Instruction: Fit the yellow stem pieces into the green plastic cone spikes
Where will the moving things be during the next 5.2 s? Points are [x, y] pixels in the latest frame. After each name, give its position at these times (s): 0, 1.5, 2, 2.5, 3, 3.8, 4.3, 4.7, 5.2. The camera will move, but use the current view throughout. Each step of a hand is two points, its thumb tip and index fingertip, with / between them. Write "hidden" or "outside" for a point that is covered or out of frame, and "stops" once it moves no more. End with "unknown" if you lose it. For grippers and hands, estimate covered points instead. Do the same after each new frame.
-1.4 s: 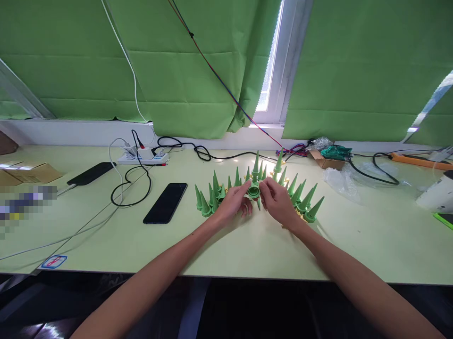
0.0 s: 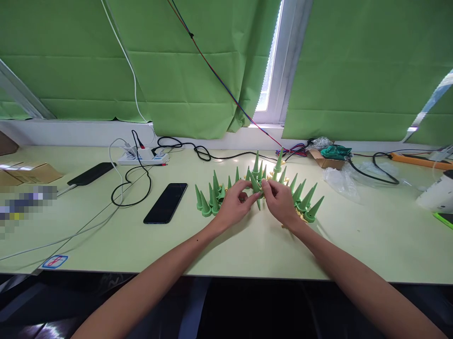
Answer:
green plastic cone spike: [255, 185] [257, 191] [257, 189] [258, 184] [255, 191] [256, 187] [258, 186] [256, 193] [259, 197]
left hand: [261, 194]/[256, 191] [264, 197]/[256, 199] [262, 196]/[259, 192] [253, 182]/[254, 198] [253, 181]/[258, 199] [260, 198]/[257, 196] [260, 194]/[254, 194] [256, 183]/[260, 205] [264, 194]/[257, 197]

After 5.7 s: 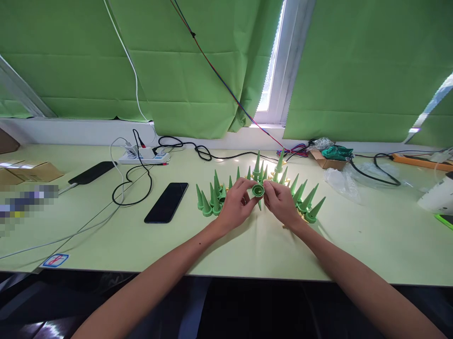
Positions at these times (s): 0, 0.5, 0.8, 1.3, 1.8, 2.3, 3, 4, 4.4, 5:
left hand: [262, 196]/[260, 191] [255, 180]/[255, 198] [259, 183]/[256, 196] [263, 193]/[255, 195] [262, 195]/[260, 192] [260, 194]/[262, 187] [259, 184]/[259, 199] [264, 199]/[257, 190] [260, 199]/[258, 192] [256, 182]/[257, 199]

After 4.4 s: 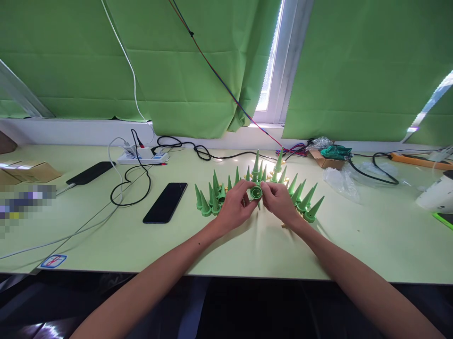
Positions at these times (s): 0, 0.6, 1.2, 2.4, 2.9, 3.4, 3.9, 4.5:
left hand: [259, 199]/[257, 192] [255, 182]/[256, 198] [264, 193]/[251, 197] [263, 196]/[256, 187] [255, 182]/[259, 194] [260, 188]/[258, 197] [265, 198]/[258, 191] [258, 190]/[254, 192]

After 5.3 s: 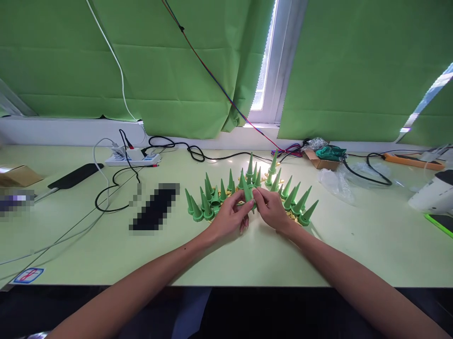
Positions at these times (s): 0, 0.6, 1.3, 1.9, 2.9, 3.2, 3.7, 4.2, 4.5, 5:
green plastic cone spike: [248, 192] [248, 191] [244, 200] stops
yellow stem piece: hidden hidden [246, 195] [247, 197] [245, 205] stops
left hand: [256, 202]/[249, 207] [253, 200]/[249, 202] [246, 195]/[241, 205] [246, 194]/[239, 205] [245, 192]/[244, 211] [244, 192]/[244, 210] [245, 192]/[245, 210] [247, 193]/[245, 209] stops
right hand: [254, 191]/[263, 204] [254, 187]/[262, 205] [245, 196]/[257, 209] [246, 198]/[259, 209] [244, 208]/[252, 214] stops

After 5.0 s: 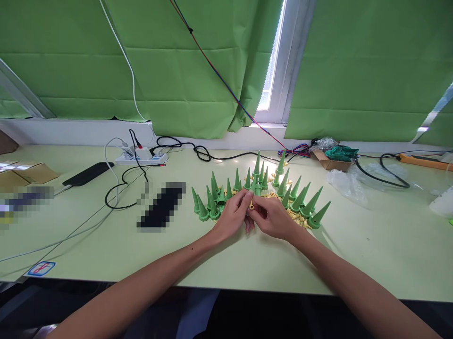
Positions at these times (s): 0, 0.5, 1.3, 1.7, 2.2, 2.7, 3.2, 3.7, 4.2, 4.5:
green plastic cone spike: [251, 196] [250, 195] [251, 195] [251, 195] [251, 194] [250, 190] [256, 199] [253, 202] stops
yellow stem piece: [251, 205] [250, 204] [252, 205] [251, 205] [251, 205] [257, 198] [266, 190] [268, 194] hidden hidden
left hand: [255, 194]/[252, 208] [250, 191]/[249, 207] [254, 194]/[251, 207] [252, 193]/[249, 207] [251, 192]/[249, 207] [257, 193]/[250, 200] [259, 205]/[254, 208] [256, 205]/[252, 208] [252, 194]/[246, 206] [255, 195]/[243, 212]
right hand: [252, 210]/[261, 216] [251, 209]/[262, 214] [251, 210]/[262, 216] [251, 210]/[261, 216] [253, 211]/[262, 215] [256, 202]/[264, 207] [268, 184]/[268, 194] [270, 194]/[262, 187] [267, 199]/[260, 190] [267, 199]/[260, 192]

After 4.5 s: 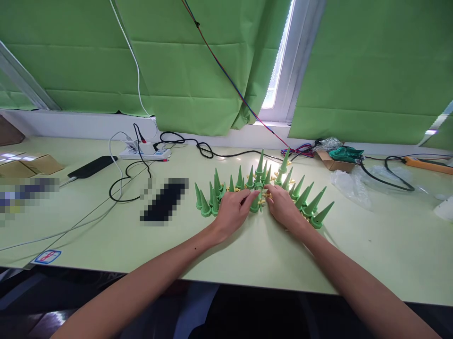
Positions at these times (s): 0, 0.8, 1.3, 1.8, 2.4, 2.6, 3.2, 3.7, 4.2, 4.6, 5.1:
left hand: [257, 193]/[245, 209] [245, 192]/[254, 187] [247, 203]/[251, 212] [256, 197]/[262, 195] [254, 194]/[255, 191] [254, 193]/[254, 191] [254, 195]/[255, 192] [251, 193]/[253, 191] [241, 210]/[244, 216] stops
right hand: [269, 197]/[262, 190] [269, 197]/[261, 192] [271, 195]/[262, 192] [272, 188]/[264, 186] [270, 189]/[265, 191] [268, 192]/[265, 193] [273, 200]/[265, 194] [268, 199]/[264, 196] [267, 198]/[264, 196] [266, 190]/[262, 193] [264, 193]/[259, 195]

